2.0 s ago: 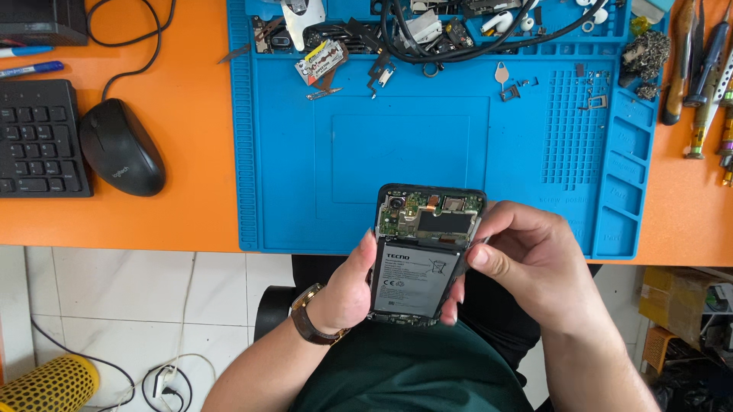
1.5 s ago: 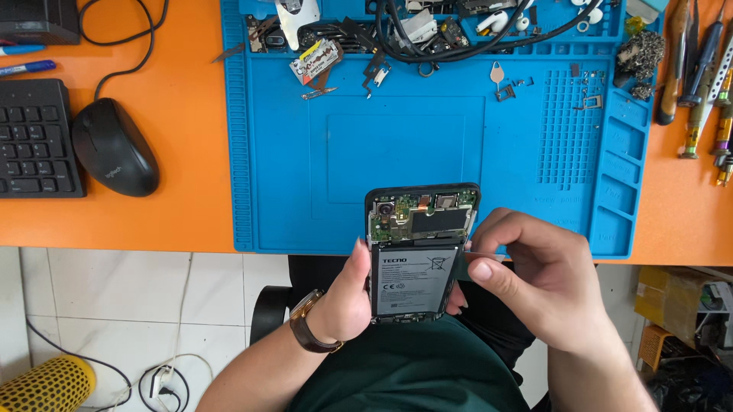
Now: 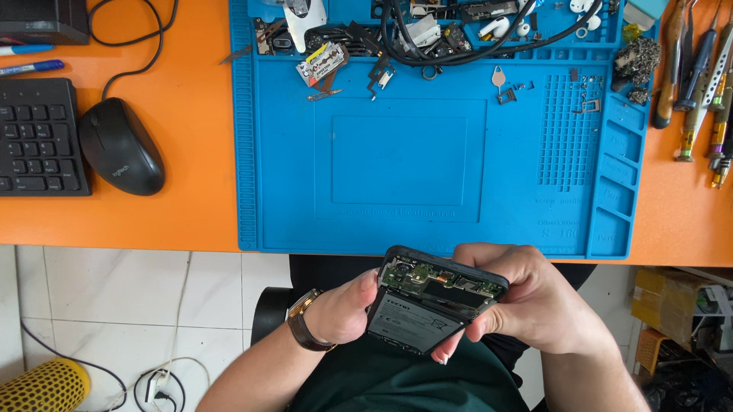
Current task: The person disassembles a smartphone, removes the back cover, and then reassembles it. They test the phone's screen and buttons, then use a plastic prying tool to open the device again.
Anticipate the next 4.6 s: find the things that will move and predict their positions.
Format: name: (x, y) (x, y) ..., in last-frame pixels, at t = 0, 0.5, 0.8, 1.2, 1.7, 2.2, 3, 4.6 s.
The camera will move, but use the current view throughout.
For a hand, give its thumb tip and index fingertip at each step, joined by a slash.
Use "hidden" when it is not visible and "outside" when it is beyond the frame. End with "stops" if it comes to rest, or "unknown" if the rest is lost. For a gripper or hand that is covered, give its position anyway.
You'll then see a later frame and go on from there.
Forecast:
opened black smartphone: (433, 300) (435, 302) (444, 255) (452, 187) (439, 224) (440, 247) (435, 241) (464, 233)
gray Tecno phone battery: (412, 323) (415, 326) (429, 282) hidden hidden hidden hidden hidden
left hand: (373, 284)/(439, 325) (385, 282)/(432, 303) (383, 264)/(431, 286) (433, 210)/(393, 137) (425, 242)/(430, 237) (431, 251)/(428, 254) (410, 255)/(425, 255) (417, 242)/(427, 244)
right hand: (475, 331)/(467, 338) (478, 339)/(461, 325) (495, 276)/(475, 289) (502, 219)/(500, 194) (444, 246)/(467, 240) (451, 271)/(456, 249) (442, 258)/(452, 246) (705, 236)/(654, 195)

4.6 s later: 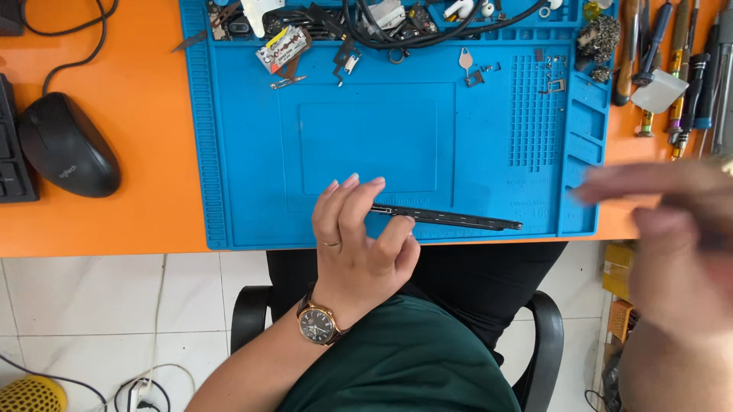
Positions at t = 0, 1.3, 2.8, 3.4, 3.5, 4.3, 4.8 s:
opened black smartphone: (441, 217) (432, 230) stops
perforated metal pry tool: hidden (523, 272) (515, 258) (514, 302) (520, 291) (535, 314) (556, 284)
left hand: (395, 229)/(405, 230) (401, 231)/(406, 240) (396, 238)/(424, 247) (401, 240)/(425, 253) (403, 237)/(425, 251) (418, 228)/(425, 244) (414, 236)/(424, 248)
right hand: (668, 206)/(620, 170) (470, 266)/(488, 261) (465, 259)/(479, 253) (467, 277)/(482, 276) (473, 272)/(484, 272) (492, 286)/(508, 286) (497, 262)/(514, 270)

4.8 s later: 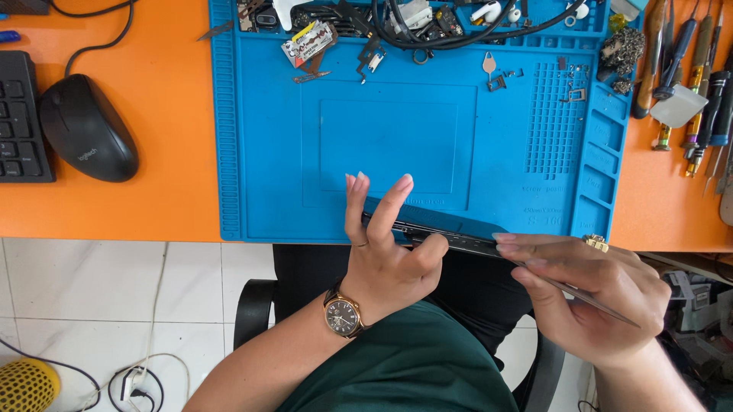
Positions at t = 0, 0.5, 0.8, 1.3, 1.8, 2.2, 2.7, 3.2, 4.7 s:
perforated metal pry tool: (575, 293) (569, 274) (567, 271) (566, 270) (538, 299) (544, 282) (544, 277) (547, 267) (545, 259)
left hand: (428, 238)/(438, 251) (425, 244)/(438, 252) (423, 246)/(438, 251) (422, 250)/(437, 252) (429, 244)/(438, 254) (423, 251)/(436, 254) (420, 253)/(435, 253) (420, 253)/(435, 252) (441, 233)/(446, 252)
right hand: (515, 268)/(531, 277) (509, 262)/(529, 264) (510, 256)/(526, 263) (510, 256)/(525, 263) (483, 275)/(506, 274) (489, 269)/(502, 269) (489, 267)/(504, 269) (492, 254)/(501, 259) (494, 247)/(501, 252)

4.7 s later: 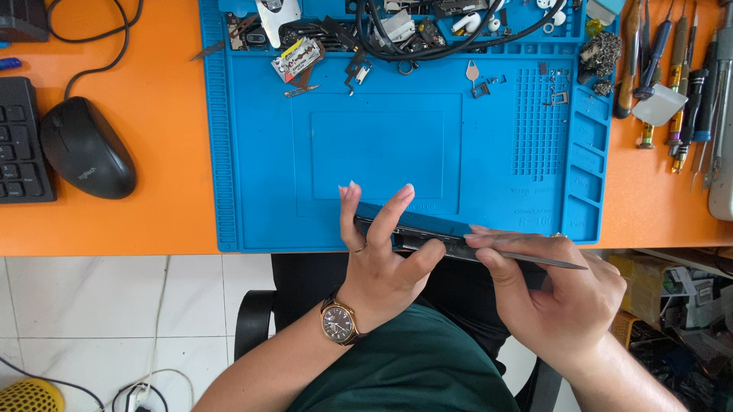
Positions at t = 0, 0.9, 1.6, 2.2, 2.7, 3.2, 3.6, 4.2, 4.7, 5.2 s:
perforated metal pry tool: (529, 257) (518, 252) (681, 119) (646, 148) stops
left hand: (435, 237)/(440, 255) (427, 235)/(441, 254) (413, 236)/(437, 260) (447, 240)/(442, 252) (455, 257)/(441, 251) (455, 258)/(440, 252) (465, 265)/(442, 252) (465, 264)/(442, 252) (469, 274)/(443, 252) (467, 271)/(445, 253)
right hand: (484, 249)/(492, 253) (485, 244)/(494, 246) (647, 140)/(665, 153) (466, 251)/(449, 219) (471, 246)/(452, 222) (470, 245)/(453, 224) (469, 241)/(453, 224) (470, 238)/(454, 225) stops

